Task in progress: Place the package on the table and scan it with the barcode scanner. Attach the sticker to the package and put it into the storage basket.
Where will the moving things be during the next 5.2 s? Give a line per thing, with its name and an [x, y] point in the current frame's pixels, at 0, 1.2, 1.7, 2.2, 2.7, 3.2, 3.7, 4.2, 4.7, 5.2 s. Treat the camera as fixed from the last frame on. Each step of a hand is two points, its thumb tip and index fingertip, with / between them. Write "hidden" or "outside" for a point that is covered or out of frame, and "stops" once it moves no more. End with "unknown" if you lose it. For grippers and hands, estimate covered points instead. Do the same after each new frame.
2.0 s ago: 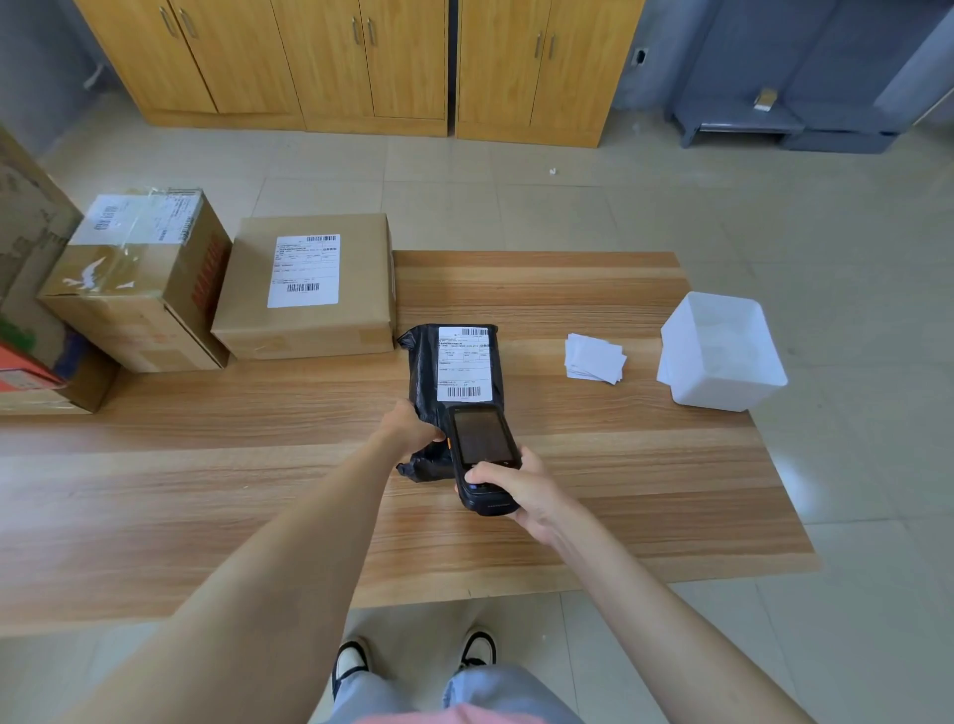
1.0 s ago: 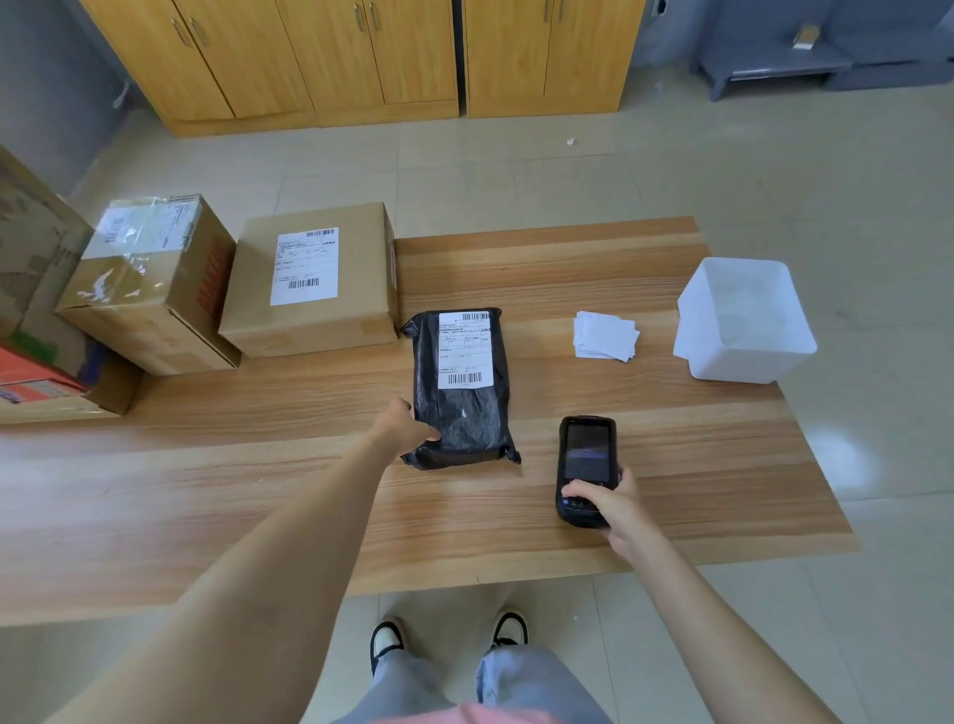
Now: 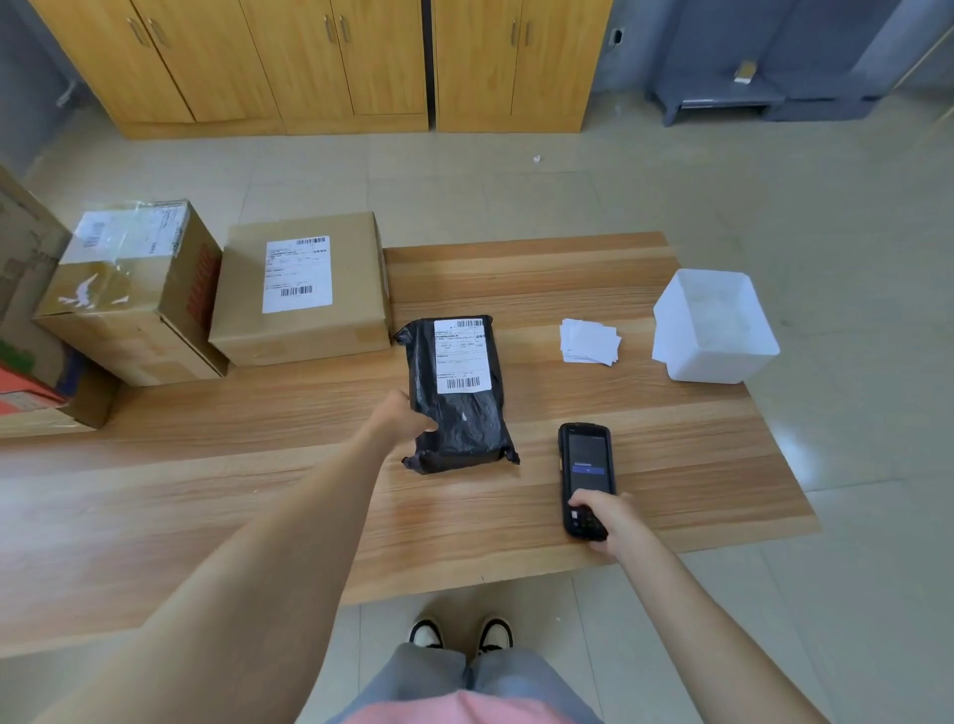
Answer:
black handheld barcode scanner: [587, 479] [596, 458] stops
white sticker with red characters: hidden hidden hidden hidden [604, 330] [613, 308] [563, 262] [542, 267] [545, 272] [542, 282]
left hand: [432, 423]/[407, 403] [553, 350]/[531, 326] [566, 355]/[547, 342] [563, 359]/[542, 344] [563, 354]/[539, 336] [557, 338]/[540, 312] [521, 267]/[518, 232] [519, 268]/[526, 223] [490, 244]/[503, 234] [501, 255]/[496, 241]
right hand: [563, 503]/[589, 499] [614, 356]/[620, 351] [610, 358]/[610, 335] [608, 354]/[607, 353] [613, 347]/[633, 349] [614, 311]/[648, 310] [568, 279]/[579, 280] [536, 270]/[558, 272] [554, 260]/[550, 258] [547, 258]/[546, 264]

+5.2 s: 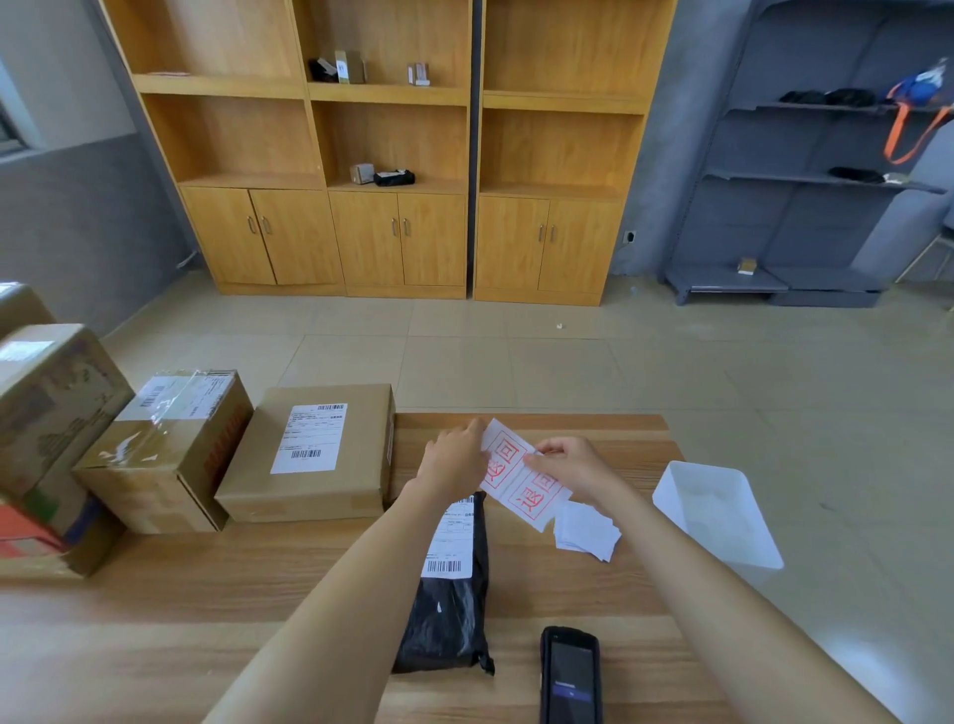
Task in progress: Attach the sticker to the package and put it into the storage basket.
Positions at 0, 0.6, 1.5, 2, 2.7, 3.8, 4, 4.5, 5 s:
white sticker with red characters: [520, 475] [522, 493] [529, 480] [519, 461] [521, 441] [516, 437] [513, 435] [507, 431] [501, 436]
translucent white sticker backing paper: hidden hidden hidden hidden [532, 448] [535, 442] [538, 438] [547, 437] [553, 445]
left hand: [483, 447]/[482, 432] [511, 444]/[497, 422] [530, 438]/[516, 445] [528, 440]/[521, 448] [505, 432]/[505, 441] [484, 427]/[481, 435] [480, 426]/[476, 433] [470, 423]/[468, 432] [462, 425]/[459, 435]
right hand: [524, 454]/[524, 458] [511, 459]/[514, 454] [529, 458]/[525, 453] [525, 450]/[524, 448] [541, 450]/[539, 454] [554, 449]/[557, 453] [556, 448]/[561, 453] [570, 449]/[573, 453] [580, 456]/[581, 461]

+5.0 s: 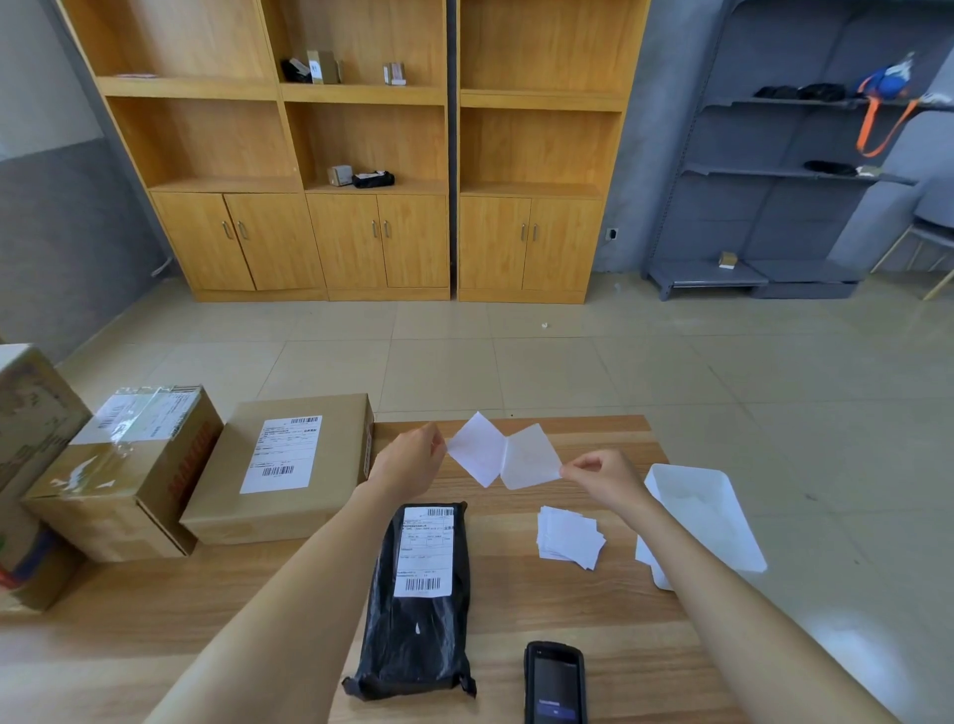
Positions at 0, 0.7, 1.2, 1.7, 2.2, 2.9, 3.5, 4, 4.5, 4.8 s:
white sticker with red characters: [477, 448] [456, 447] [467, 451] [493, 473] [497, 470] [487, 492] [451, 496] [434, 551] [426, 588] [426, 605]
translucent white sticker backing paper: [529, 457] [549, 473] [559, 490] [568, 524] [579, 559] [571, 572] stops
left hand: [436, 438]/[434, 448] [426, 440]/[422, 450] [444, 445]/[440, 457] [473, 462]/[470, 471] [478, 457]/[477, 466] [479, 471]/[467, 481] [422, 494]/[413, 493] [408, 545]/[402, 554] [404, 582]/[394, 598] [407, 609]/[408, 607]
right hand: [559, 467]/[560, 471] [581, 475]/[581, 479] [592, 499]/[593, 503] [601, 538]/[601, 550] [594, 517]/[589, 516] [485, 464]/[493, 472] [478, 497]/[478, 493] [451, 545]/[449, 547] [440, 576]/[442, 581] [445, 605]/[440, 602]

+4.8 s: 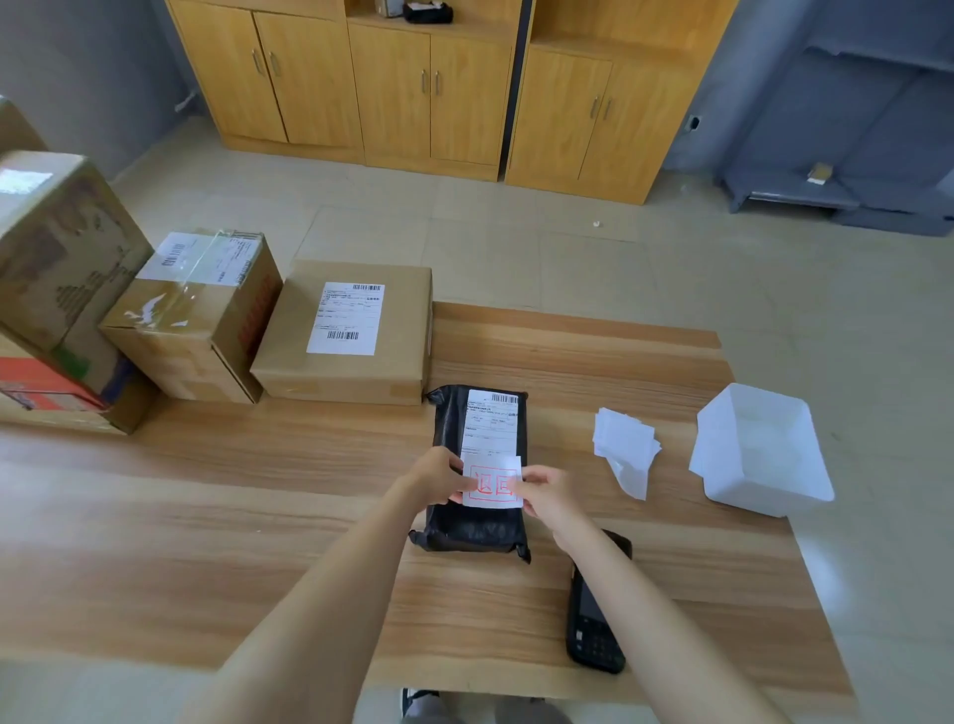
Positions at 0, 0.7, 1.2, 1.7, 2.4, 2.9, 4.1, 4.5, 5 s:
white sticker with red characters: [492, 482] [483, 495] [482, 498] [479, 501] [477, 501] [468, 499] [475, 502] stops
left hand: [474, 483]/[472, 481] [460, 485]/[446, 470] [461, 487]/[449, 470] [459, 486]/[447, 469] [455, 476]/[439, 465] [450, 490]/[464, 440] [446, 509]/[444, 464] [443, 464]/[426, 445] [446, 447]/[445, 441]
right hand: [511, 484]/[506, 481] [502, 492]/[513, 484] [503, 494]/[510, 488] [505, 497]/[513, 495] [505, 494]/[510, 494] [481, 519]/[486, 479] [495, 522]/[507, 482] [509, 479]/[531, 463] [508, 461]/[505, 456]

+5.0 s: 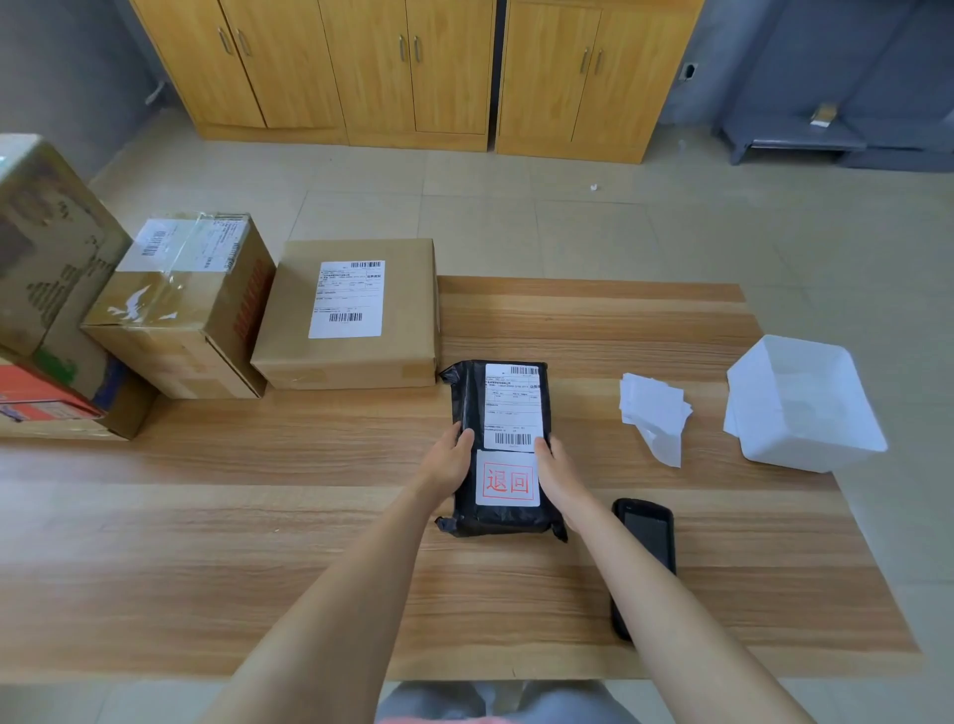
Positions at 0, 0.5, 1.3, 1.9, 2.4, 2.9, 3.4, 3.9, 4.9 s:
black plastic mailer package: [499, 448] [498, 445] [513, 435] [467, 478] [106, 708] outside outside hidden hidden
white sticker with red characters: [507, 479] [503, 478] [523, 471] [488, 515] outside outside outside hidden hidden
left hand: [468, 426]/[464, 420] [468, 424]/[469, 418] [482, 422]/[467, 417] [435, 477]/[421, 483] outside outside unknown
right hand: [534, 436]/[529, 431] [533, 435]/[528, 435] [545, 422]/[536, 420] [497, 450]/[502, 439] [147, 631]/[172, 595] outside outside unknown

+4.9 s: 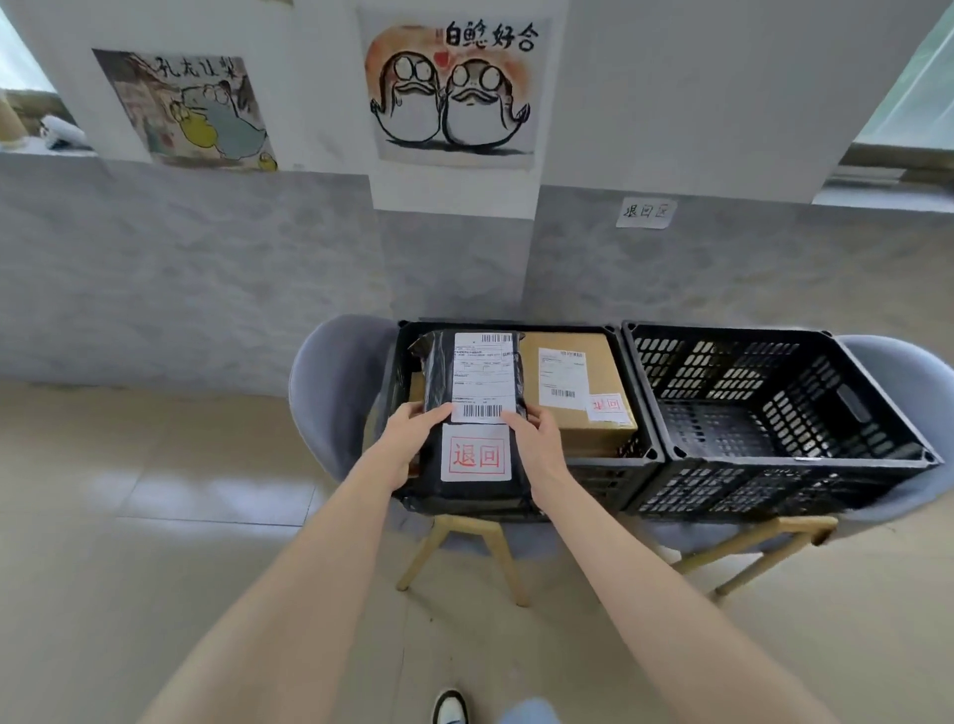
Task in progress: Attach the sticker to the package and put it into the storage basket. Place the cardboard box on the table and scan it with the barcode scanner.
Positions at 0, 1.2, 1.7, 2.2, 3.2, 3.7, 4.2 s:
black plastic mailer package: [471, 419] [449, 393] [446, 410] [448, 410] [444, 385] hidden hidden
white sticker with red characters: [475, 452] [449, 420] [448, 437] [449, 436] [445, 398] hidden hidden
left hand: [453, 403]/[432, 407] [434, 383]/[425, 388] [432, 401]/[418, 405] [432, 401]/[419, 405] [470, 329]/[468, 318] [697, 377]/[698, 358] outside
right hand: [505, 413]/[518, 405] [465, 384]/[478, 383] [463, 402]/[473, 398] [462, 404]/[475, 398] [522, 332]/[540, 310] [818, 431]/[857, 419] unknown

